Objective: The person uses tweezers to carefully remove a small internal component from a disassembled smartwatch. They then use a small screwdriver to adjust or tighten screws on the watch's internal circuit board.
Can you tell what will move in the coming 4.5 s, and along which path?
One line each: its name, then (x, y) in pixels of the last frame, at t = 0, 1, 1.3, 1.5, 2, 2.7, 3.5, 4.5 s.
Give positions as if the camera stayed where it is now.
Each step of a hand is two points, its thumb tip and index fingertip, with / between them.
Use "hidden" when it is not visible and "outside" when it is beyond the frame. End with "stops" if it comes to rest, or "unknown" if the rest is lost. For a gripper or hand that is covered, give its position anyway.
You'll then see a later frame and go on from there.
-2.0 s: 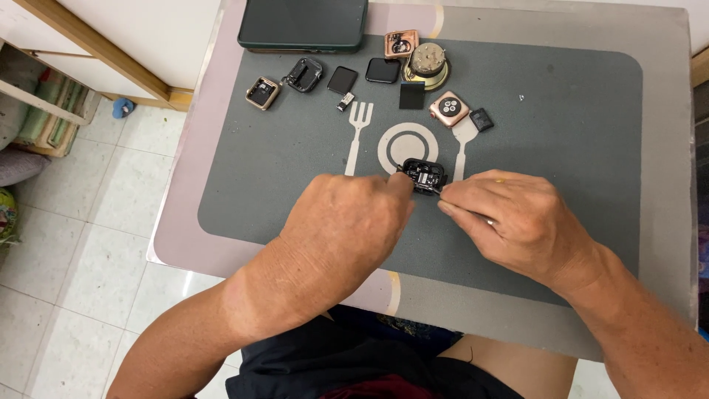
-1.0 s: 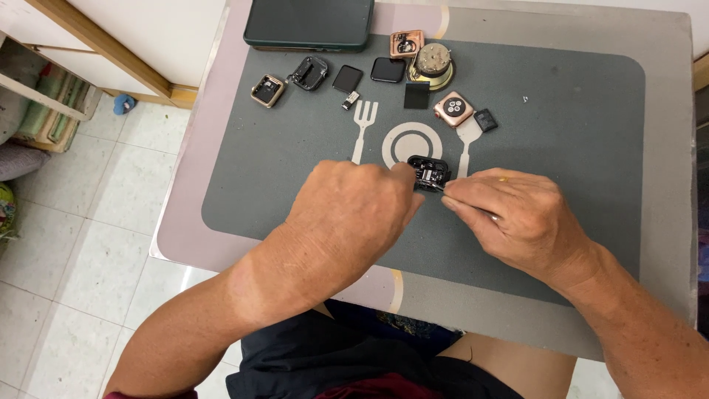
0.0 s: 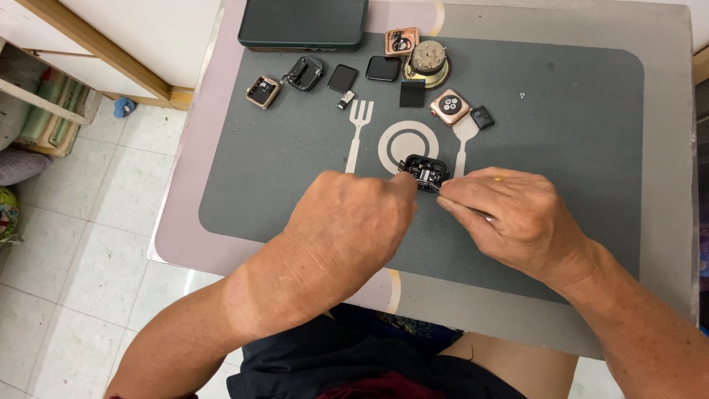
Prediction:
small black screwdriver: (401, 167) hidden hidden hidden (401, 166) (400, 164) (383, 170) (391, 169)
left hand: (375, 204)/(381, 216) (370, 207)/(396, 204) (413, 199)/(386, 207) (365, 207)/(390, 210) (418, 206)/(378, 210) (409, 195)/(380, 214) (387, 178)/(354, 188) (398, 176)/(373, 180)

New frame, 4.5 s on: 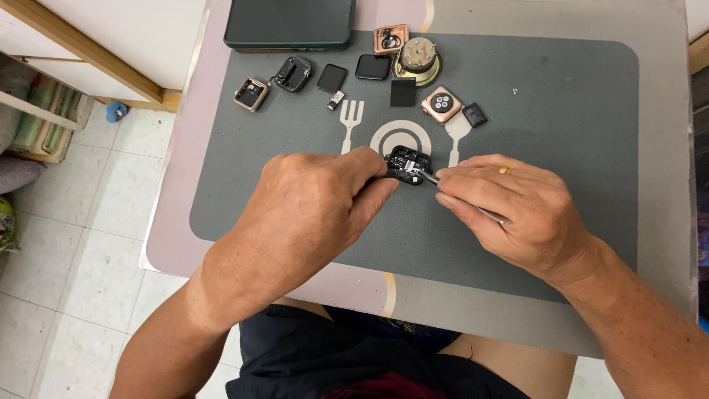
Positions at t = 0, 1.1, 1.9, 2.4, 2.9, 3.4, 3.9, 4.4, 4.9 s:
open black smartwatch body: (408, 165) (409, 165) (411, 165) (411, 165) (411, 165) (411, 165) (403, 163) (403, 151) (406, 151)
curved metal tweezers: (463, 199) (470, 180) (449, 21) (491, 34) (475, 141) (428, 113) stops
small black screwdriver: (382, 174) (375, 162) (332, 183) (328, 145) (337, 153) (364, 159) (522, 66) (461, 137) (449, 155)
left hand: (390, 181)/(365, 186) (382, 164)/(360, 171) (341, 179)/(330, 183) (326, 153)/(340, 142) (373, 158)/(370, 157) (411, 165)/(395, 159) (389, 185)/(398, 122) (404, 167)/(410, 132) (401, 168)/(408, 128)
right hand: (439, 193)/(446, 187) (455, 175)/(463, 175) (461, 23)/(457, 30) (510, 37)/(509, 37) (482, 154)/(478, 157) (514, 145)/(481, 133) (492, 55)/(496, 72) (452, 135)/(478, 90) (422, 150)/(442, 142)

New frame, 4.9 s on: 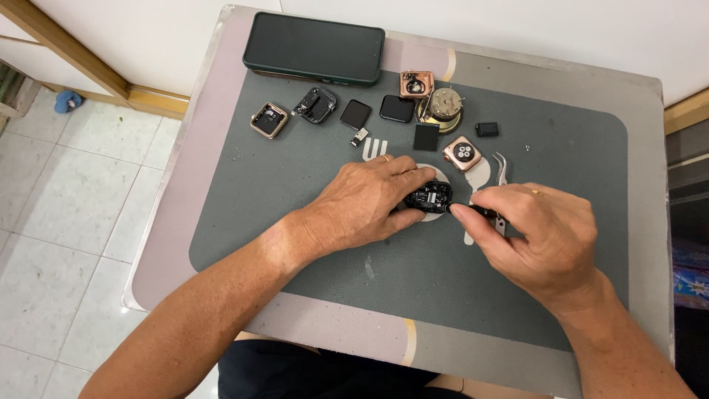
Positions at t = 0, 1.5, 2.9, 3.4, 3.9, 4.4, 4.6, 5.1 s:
small black screwdriver: (487, 213) (482, 213) (443, 216) (449, 214) (452, 211) stops
right hand: (456, 203)/(483, 200) (454, 204)/(482, 201) (445, 224)/(447, 213) (457, 215)/(460, 210) (464, 208)/(456, 209) (457, 206)/(463, 197) (468, 206)/(450, 199) (462, 200)/(460, 196)

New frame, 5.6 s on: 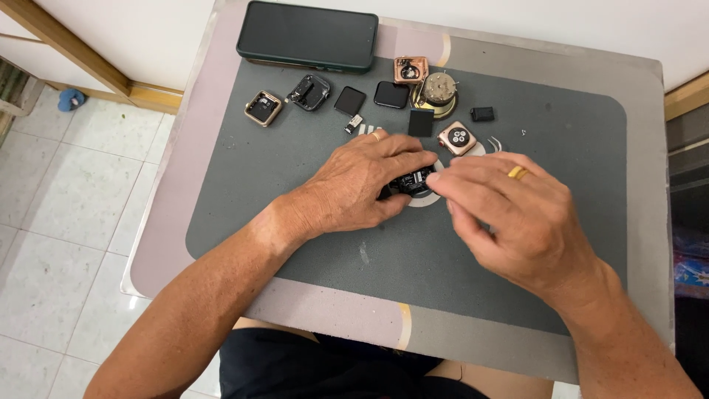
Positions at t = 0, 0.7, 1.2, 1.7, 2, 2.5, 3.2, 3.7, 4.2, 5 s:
right hand: (457, 182)/(437, 181) (454, 195)/(433, 188) (450, 190)/(444, 181) (454, 192)/(432, 185) (452, 193)/(432, 188) (452, 190)/(440, 182) (450, 190)/(440, 183) (444, 194)/(440, 184) (452, 188)/(441, 182) (445, 196)/(429, 192)

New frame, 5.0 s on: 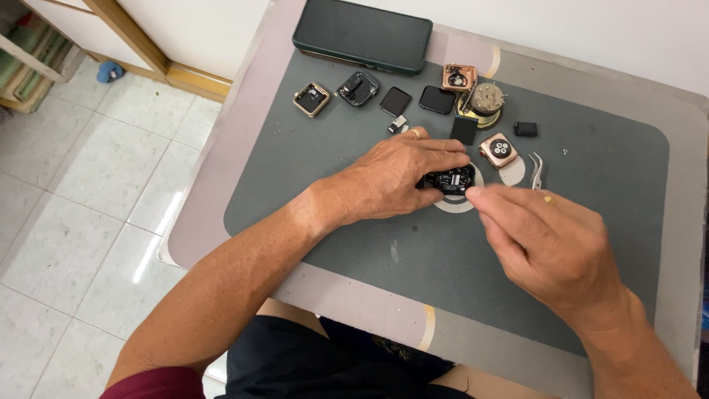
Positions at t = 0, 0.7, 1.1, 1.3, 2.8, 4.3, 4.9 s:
small black screwdriver: (479, 198) (476, 198) (497, 204) (481, 199) (498, 206) (493, 210) (496, 212)
right hand: (490, 201)/(477, 195) (485, 200)/(482, 190) (497, 195)/(497, 184) (491, 199)/(488, 190) (489, 196)/(499, 188) (483, 207)/(491, 186) (487, 208)/(486, 185)

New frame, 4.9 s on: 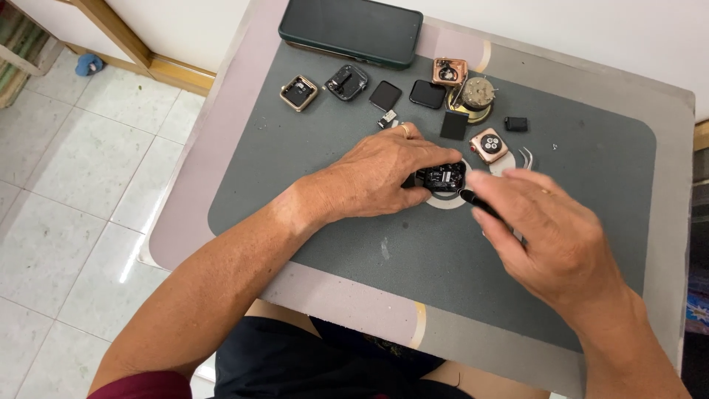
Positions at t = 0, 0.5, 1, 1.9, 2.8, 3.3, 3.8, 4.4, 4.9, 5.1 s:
small black screwdriver: (486, 207) (497, 209) (484, 205) (481, 208) (462, 197) (488, 208) (472, 202) (483, 206) (463, 199) (476, 203)
right hand: (477, 204)/(476, 180) (481, 206)/(496, 165) (482, 198)/(484, 179) (476, 203)/(481, 178) (477, 204)/(471, 192) (477, 199)/(490, 186) (485, 207)/(472, 191) (483, 201)/(485, 185) (479, 205)/(470, 193) (483, 204)/(479, 191)

